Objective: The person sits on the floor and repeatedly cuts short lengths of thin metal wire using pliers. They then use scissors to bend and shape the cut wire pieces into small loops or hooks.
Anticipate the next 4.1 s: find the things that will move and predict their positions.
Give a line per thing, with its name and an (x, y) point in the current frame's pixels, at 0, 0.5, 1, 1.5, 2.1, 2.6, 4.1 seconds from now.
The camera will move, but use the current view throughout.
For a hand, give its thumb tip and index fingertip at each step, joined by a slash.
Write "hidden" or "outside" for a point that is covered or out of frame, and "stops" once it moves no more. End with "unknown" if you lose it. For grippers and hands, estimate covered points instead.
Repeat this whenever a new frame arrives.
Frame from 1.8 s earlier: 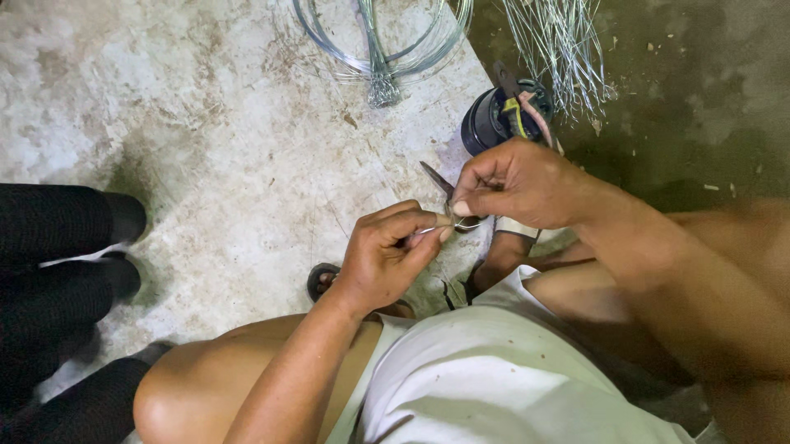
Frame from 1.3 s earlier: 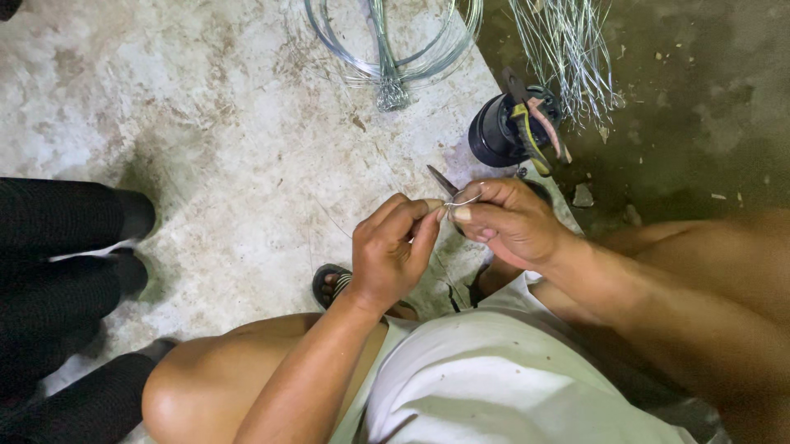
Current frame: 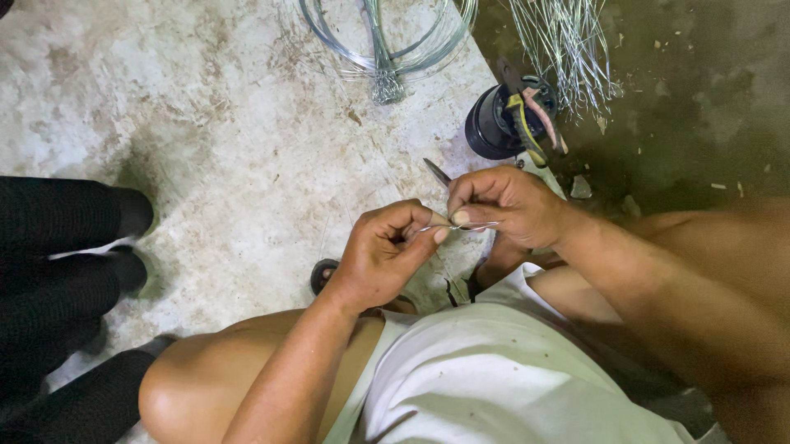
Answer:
thin silver wire piece: (451, 227) (447, 206) (439, 197) (437, 208) (461, 231) (452, 222) (465, 238)
left hand: (442, 235)/(442, 235) (435, 216)/(429, 216) (428, 205)/(426, 195) (429, 216)/(425, 211) (446, 241)/(444, 234) (438, 238)/(437, 230) (449, 252)/(449, 242)
right hand: (463, 220)/(461, 225) (460, 212)/(454, 217) (463, 211)/(465, 212) (448, 219)/(452, 204) (473, 225)/(478, 232) (479, 221)/(471, 210) (483, 244)/(483, 233)

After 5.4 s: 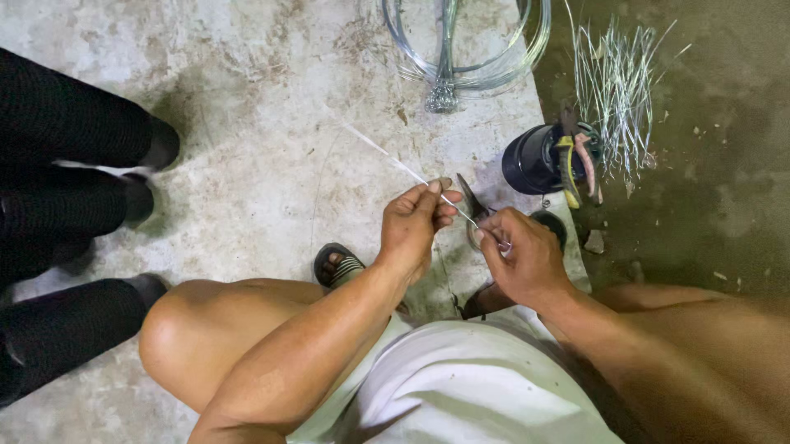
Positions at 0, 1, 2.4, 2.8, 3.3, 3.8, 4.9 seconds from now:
thin silver wire piece: (426, 184) (337, 133) (373, 161) (370, 183) (364, 195) (370, 196) (377, 175)
pliers with yellow and pink handles: (573, 148) (573, 148) (448, 171) (419, 173) (405, 180) (410, 182) (575, 144)
left hand: (436, 187)/(452, 186) (349, 139)/(363, 140) (382, 189)/(387, 176) (374, 204)/(381, 189) (368, 215)/(373, 201) (369, 213)/(375, 201) (387, 182)/(391, 173)
right hand: (483, 233)/(489, 230) (514, 240)/(530, 201) (470, 195)/(465, 187) (446, 195)/(440, 186) (434, 195)/(437, 190) (441, 202)/(429, 195) (582, 167)/(576, 169)

